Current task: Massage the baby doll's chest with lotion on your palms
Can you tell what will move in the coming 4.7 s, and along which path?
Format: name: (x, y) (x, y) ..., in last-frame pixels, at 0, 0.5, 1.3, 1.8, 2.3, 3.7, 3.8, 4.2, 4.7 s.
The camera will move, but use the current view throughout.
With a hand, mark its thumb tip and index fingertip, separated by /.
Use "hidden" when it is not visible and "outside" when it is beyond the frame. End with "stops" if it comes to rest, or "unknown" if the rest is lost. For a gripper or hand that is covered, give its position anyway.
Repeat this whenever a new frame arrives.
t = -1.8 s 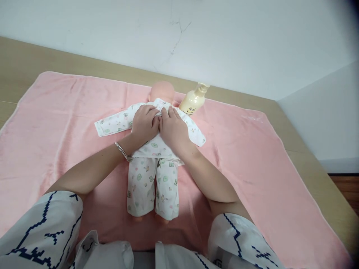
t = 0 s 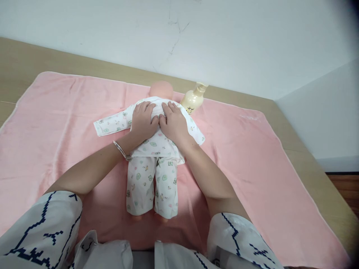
right hand: (162, 115)/(163, 103) (162, 115)/(160, 103) (161, 117)/(158, 106) (162, 117)/(160, 103) (162, 116)/(162, 103) (161, 117)/(159, 109) (161, 117)/(159, 108) (161, 116)/(160, 103) (160, 117)/(160, 106)

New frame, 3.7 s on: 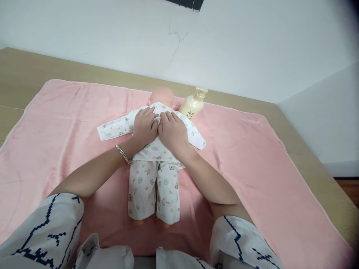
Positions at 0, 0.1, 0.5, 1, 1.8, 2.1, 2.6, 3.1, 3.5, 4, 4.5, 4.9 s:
left hand: (156, 120)/(159, 118) (156, 120)/(159, 117) (157, 118)/(159, 109) (155, 120)/(159, 113) (155, 119)/(158, 115) (156, 119)/(160, 110) (156, 119)/(158, 111) (156, 118)/(158, 109) (155, 121)/(158, 117) (154, 121)/(157, 119) (154, 122)/(158, 118) (156, 119)/(159, 110)
right hand: (162, 122)/(161, 114) (162, 122)/(161, 113) (162, 120)/(161, 108) (162, 122)/(161, 111) (162, 121)/(162, 113) (162, 121)/(161, 107) (165, 119)/(164, 111) (164, 118)/(165, 106) (163, 122)/(166, 110) (162, 123)/(164, 111) (161, 126)/(161, 112) (161, 120)/(161, 108)

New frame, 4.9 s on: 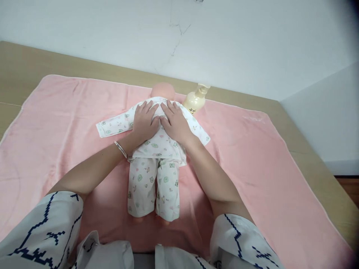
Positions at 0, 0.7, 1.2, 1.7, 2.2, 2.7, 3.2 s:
left hand: (156, 116)/(159, 107) (157, 114)/(156, 103) (154, 113)/(155, 104) (153, 113)/(155, 105) (167, 122)/(164, 109) (184, 67)/(196, 78) (170, 79)/(189, 87)
right hand: (161, 117)/(161, 105) (165, 113)/(164, 101) (162, 116)/(160, 104) (162, 117)/(156, 107) (182, 104)/(178, 89) (195, 97)/(197, 78) (194, 101)/(193, 81)

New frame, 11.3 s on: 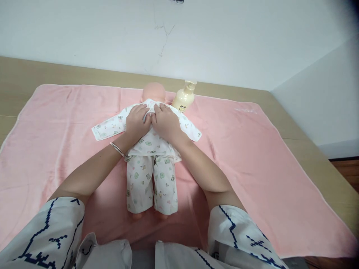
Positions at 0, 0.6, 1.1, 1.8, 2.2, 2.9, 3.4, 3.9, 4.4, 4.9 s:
left hand: (149, 113)/(151, 111) (150, 112)/(149, 106) (149, 112)/(149, 104) (148, 111)/(150, 104) (147, 113)/(149, 110) (147, 113)/(148, 105) (147, 114)/(150, 109) (148, 115)/(151, 111) (147, 113)/(150, 104) (147, 113)/(150, 104)
right hand: (154, 114)/(155, 106) (154, 113)/(158, 103) (153, 113)/(156, 101) (152, 113)/(155, 100) (153, 115)/(158, 109) (155, 111)/(163, 105) (153, 114)/(160, 109) (153, 118)/(154, 108) (152, 115)/(155, 102) (152, 115)/(155, 102)

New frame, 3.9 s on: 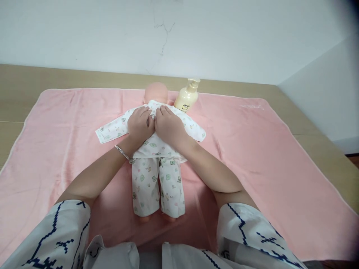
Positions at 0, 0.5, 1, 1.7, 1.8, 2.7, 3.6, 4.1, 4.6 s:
left hand: (151, 116)/(153, 112) (149, 114)/(152, 104) (150, 114)/(152, 105) (147, 116)/(151, 112) (147, 116)/(150, 112) (150, 114)/(153, 109) (149, 115)/(150, 111) (150, 112)/(149, 102) (148, 112)/(149, 105)
right hand: (156, 118)/(157, 109) (155, 115)/(158, 102) (154, 116)/(157, 102) (157, 117)/(158, 107) (157, 117)/(157, 110) (156, 116)/(156, 110) (155, 116)/(157, 111) (159, 111)/(156, 102) (157, 113)/(153, 104)

